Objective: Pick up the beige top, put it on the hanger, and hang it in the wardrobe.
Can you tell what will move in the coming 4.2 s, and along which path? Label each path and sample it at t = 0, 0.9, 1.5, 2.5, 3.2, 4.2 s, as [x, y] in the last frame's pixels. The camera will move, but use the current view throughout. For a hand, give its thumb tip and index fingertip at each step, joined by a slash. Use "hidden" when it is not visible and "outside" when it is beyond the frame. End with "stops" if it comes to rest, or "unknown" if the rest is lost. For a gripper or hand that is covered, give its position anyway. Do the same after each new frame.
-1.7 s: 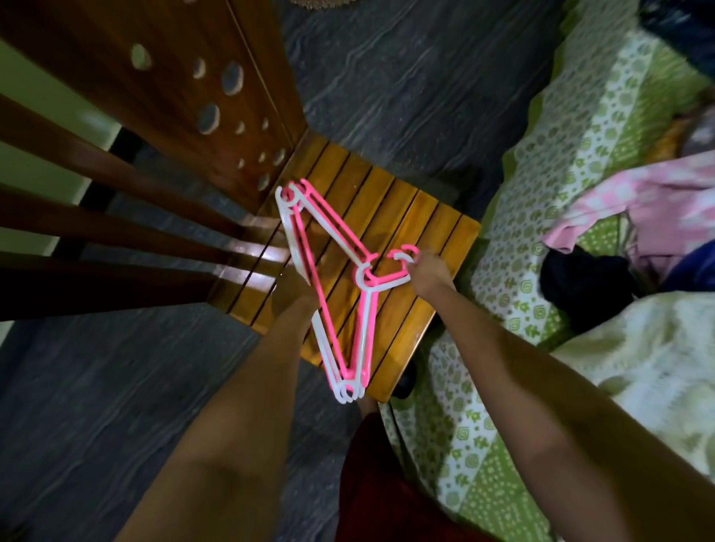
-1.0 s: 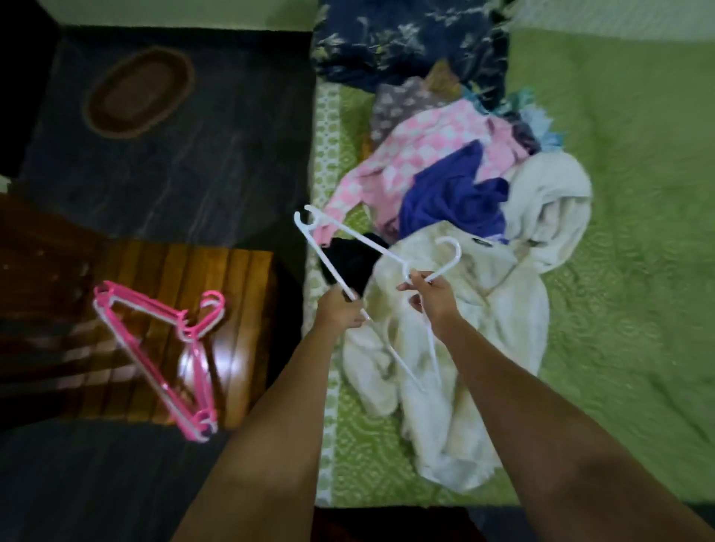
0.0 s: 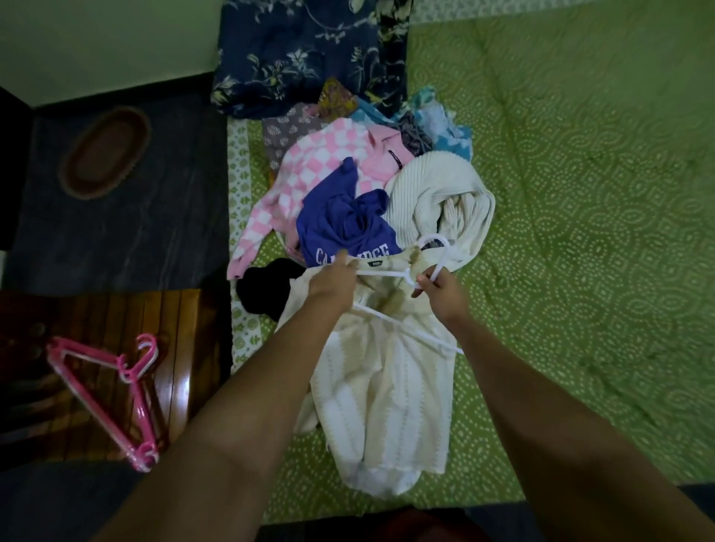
white plastic hanger: [409, 278] [410, 277] [421, 246] [490, 371] outside outside
beige V-neck top: [380, 369] [374, 382] [355, 393] [320, 431] outside outside
left hand: [341, 285]/[346, 262] [357, 282]/[350, 285] [377, 248]/[356, 260] [286, 353]/[310, 303] outside outside
right hand: [420, 277]/[419, 288] [426, 269]/[426, 280] [416, 227]/[433, 209] [545, 528]/[528, 483] outside outside

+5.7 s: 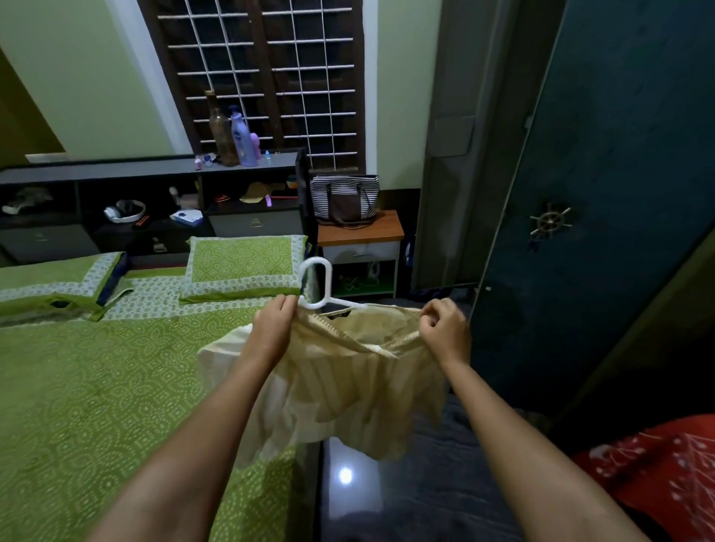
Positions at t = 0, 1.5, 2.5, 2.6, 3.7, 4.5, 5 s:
white plastic hanger: [327, 301] [377, 184] [489, 103] [499, 103] [623, 70] outside outside
beige V-neck top: [341, 380] [369, 250] [437, 144] [440, 141] [538, 125] outside outside
left hand: [288, 315]/[292, 310] [351, 185]/[353, 185] [421, 115]/[416, 120] [429, 110]/[425, 116] [609, 75]/[608, 84] outside outside
right hand: [421, 322]/[420, 316] [410, 193]/[411, 183] [504, 120]/[499, 120] [514, 121]/[511, 122] [625, 93]/[631, 99] outside outside

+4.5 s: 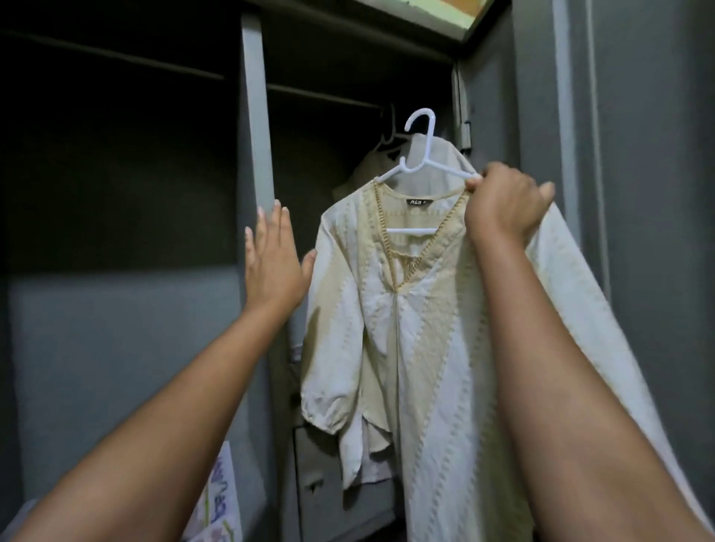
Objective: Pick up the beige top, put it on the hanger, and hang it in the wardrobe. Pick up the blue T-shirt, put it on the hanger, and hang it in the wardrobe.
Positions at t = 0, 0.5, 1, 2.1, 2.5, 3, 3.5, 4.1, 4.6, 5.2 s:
white plastic hanger: [425, 163] [391, 116] [370, 134] [373, 135] [373, 135] [373, 135] hidden hidden hidden hidden
beige V-neck top: [425, 341] [391, 262] [379, 254] [389, 246] [389, 246] [389, 246] [389, 246] hidden hidden hidden
left hand: [312, 247]/[279, 204] [316, 180]/[286, 128] [314, 183]/[287, 134] [336, 362]/[320, 317] [338, 407]/[321, 400] outside unknown
right hand: [489, 177]/[487, 181] [430, 123]/[424, 125] [398, 134]/[396, 136] [376, 335]/[387, 350] [439, 422]/[455, 424] unknown

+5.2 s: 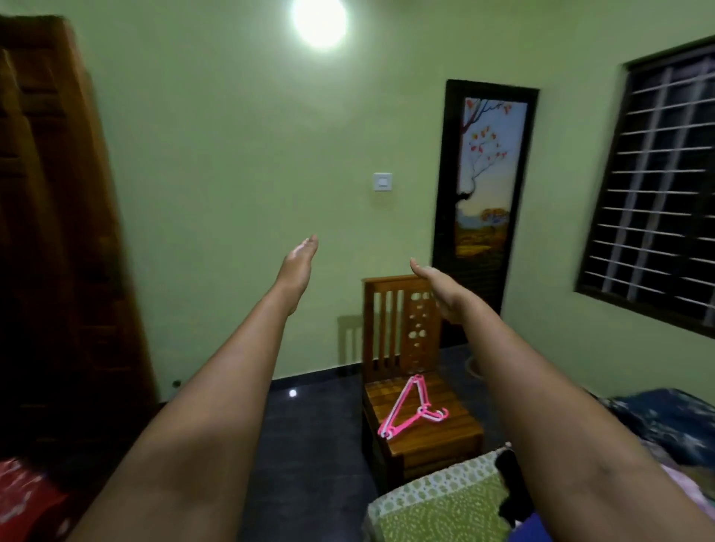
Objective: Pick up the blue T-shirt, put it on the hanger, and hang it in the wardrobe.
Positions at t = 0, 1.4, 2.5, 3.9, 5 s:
blue Cambridge T-shirt: [534, 530] [534, 530] outside [494, 501] outside
left hand: [315, 237]/[309, 240] [602, 358]/[599, 362] [600, 483]/[599, 480] [484, 347]/[458, 343] [497, 382]/[490, 374]
right hand: [402, 254]/[414, 272] [672, 414]/[676, 432] [653, 531]/[661, 537] [622, 459]/[639, 471] [571, 414]/[582, 432]

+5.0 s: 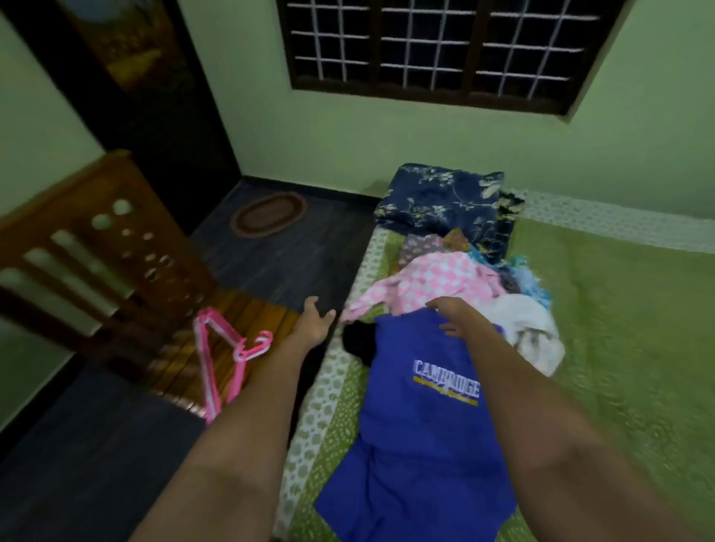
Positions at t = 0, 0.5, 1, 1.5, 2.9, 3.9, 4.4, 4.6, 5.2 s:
blue Cambridge T-shirt: [425, 425] [425, 425] [425, 425] [425, 425] [432, 443] [452, 435] [523, 450] [581, 520] outside
pink plastic hanger: [241, 354] [241, 354] [245, 355] [263, 337] [502, 361] [602, 339] outside outside hidden
left hand: [332, 314]/[313, 302] [185, 347]/[187, 353] [211, 349]/[205, 349] [232, 332]/[229, 341] [431, 332]/[436, 317] [545, 326]/[538, 329] outside outside unknown
right hand: [427, 303]/[437, 308] [273, 334]/[270, 333] [269, 332]/[278, 335] [289, 315]/[286, 321] [512, 358]/[508, 368] [523, 349]/[536, 362] outside outside unknown

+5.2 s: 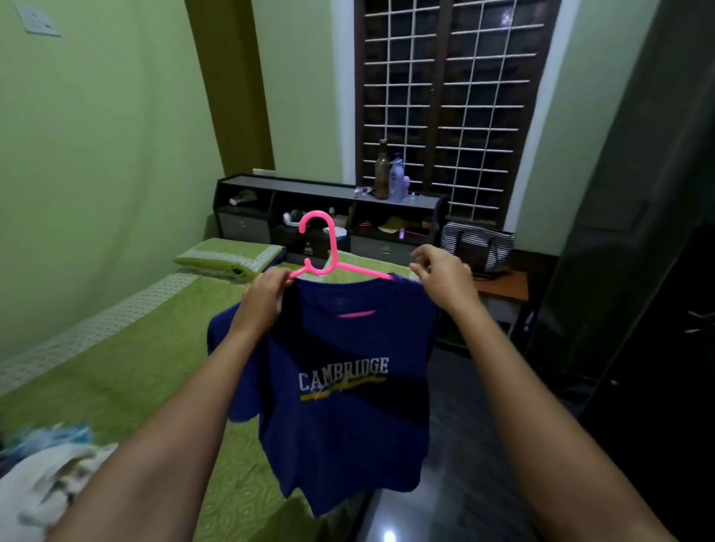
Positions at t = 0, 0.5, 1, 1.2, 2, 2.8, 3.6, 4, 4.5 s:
blue Cambridge T-shirt: [341, 386] [431, 310] [476, 244] [501, 239] [612, 221] outside outside outside outside
pink plastic hanger: [334, 265] [440, 207] [512, 170] [540, 174] [686, 159] outside outside outside outside
left hand: [285, 282]/[286, 280] [401, 214]/[402, 214] [462, 187]/[459, 177] [457, 195]/[456, 192] [653, 158]/[653, 162] outside outside outside outside
right hand: [410, 263]/[411, 263] [485, 224]/[487, 221] [539, 184]/[535, 188] [564, 189]/[560, 192] [695, 177]/[707, 168] outside outside outside outside

